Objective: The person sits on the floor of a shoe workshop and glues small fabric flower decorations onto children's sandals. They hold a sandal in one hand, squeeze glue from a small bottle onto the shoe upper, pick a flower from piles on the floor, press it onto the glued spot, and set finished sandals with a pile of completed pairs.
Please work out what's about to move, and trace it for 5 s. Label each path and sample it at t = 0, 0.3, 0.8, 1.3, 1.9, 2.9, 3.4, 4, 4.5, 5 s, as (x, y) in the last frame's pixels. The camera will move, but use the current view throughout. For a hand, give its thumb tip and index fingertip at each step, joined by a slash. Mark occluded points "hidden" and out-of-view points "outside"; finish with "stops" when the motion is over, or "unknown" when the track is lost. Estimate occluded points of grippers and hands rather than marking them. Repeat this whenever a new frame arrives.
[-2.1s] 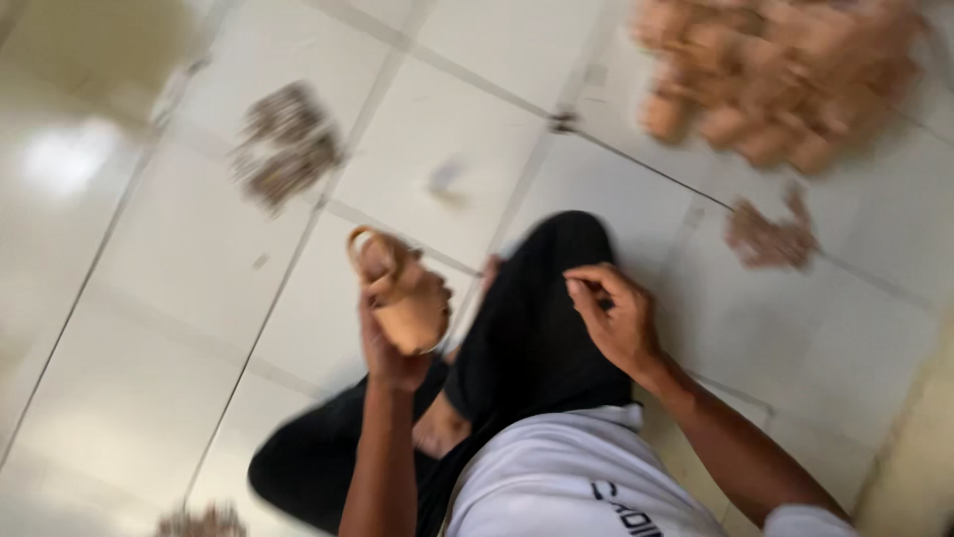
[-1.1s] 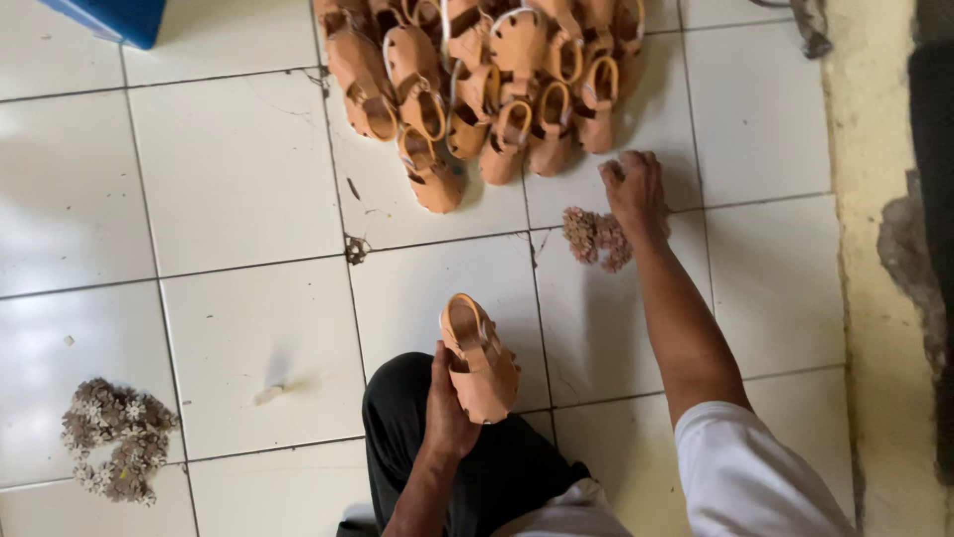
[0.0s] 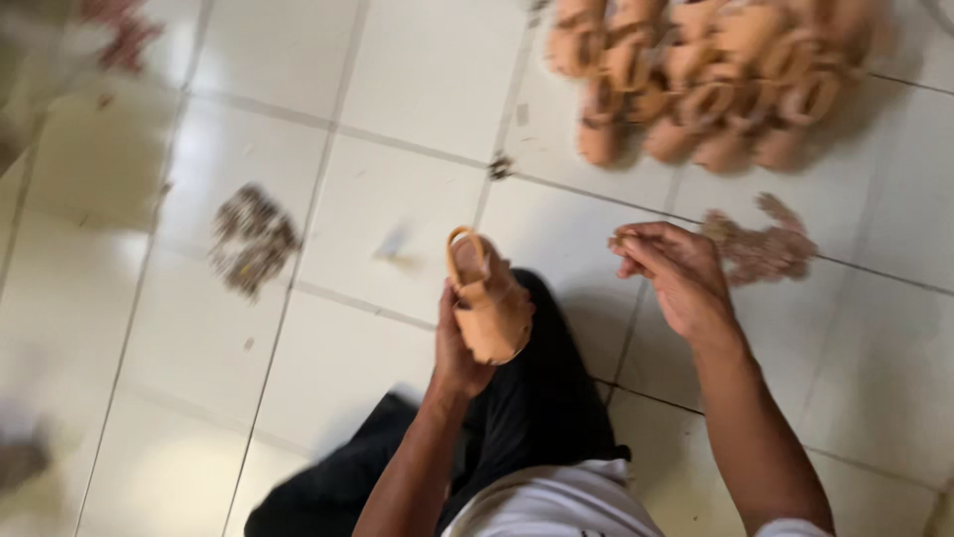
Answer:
tan child's sandal: (487, 297) (439, 313) (390, 348) (391, 350) (401, 357) (412, 396) (416, 388) (404, 385) (398, 372) (368, 376)
small tan fabric flower: (617, 242) (510, 325) (407, 407) (398, 402) (429, 387) (423, 444) (427, 435) (422, 426) (424, 403) (387, 394)
left hand: (447, 283)/(505, 269) (393, 317)/(439, 288) (344, 364)/(387, 327) (344, 372)/(387, 330) (353, 365)/(406, 335) (362, 378)/(430, 381) (368, 372)/(428, 363) (355, 372)/(413, 358) (350, 375)/(404, 353) (327, 387)/(380, 352)
right hand: (634, 244)/(624, 237) (524, 324)/(517, 318) (417, 408)/(427, 401) (406, 400)/(416, 398) (432, 389)/(439, 382) (416, 461)/(421, 452) (429, 442)/(423, 441) (421, 430)/(410, 419) (408, 411)/(372, 423) (413, 403)/(397, 388)

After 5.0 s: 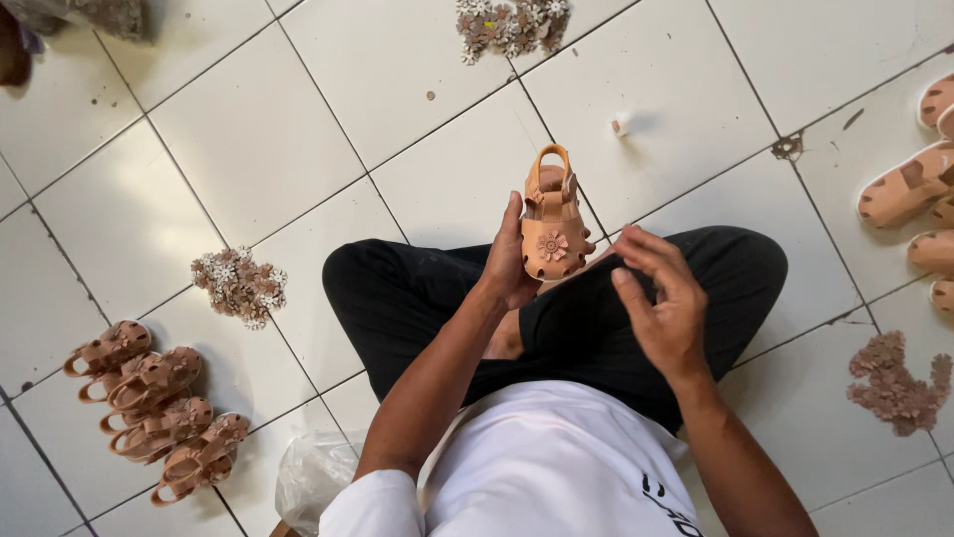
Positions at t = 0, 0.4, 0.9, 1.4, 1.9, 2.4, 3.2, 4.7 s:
tan child's sandal: (552, 218) (516, 212) (500, 211) (521, 228) (522, 227) (526, 229) stops
small tan fabric flower: (553, 245) (518, 242) (489, 243) (499, 266) (499, 270) stops
small white glue bottle: (622, 125) (622, 125) (617, 126) (618, 225) (581, 238) (575, 236) (584, 235) (592, 228)
left hand: (515, 195)/(575, 207) (474, 189)/(538, 195) (464, 186)/(518, 189) (486, 217)/(533, 210) (487, 218)/(530, 207) (489, 219)/(530, 207) (495, 223)/(538, 215) (496, 221)/(539, 216)
right hand: (618, 274)/(617, 251) (622, 169)/(638, 154) (595, 125)/(615, 117) (626, 234)/(620, 214) (593, 242)/(601, 221) (586, 243)/(593, 222) (591, 239)/(598, 222) (598, 228)/(606, 205)

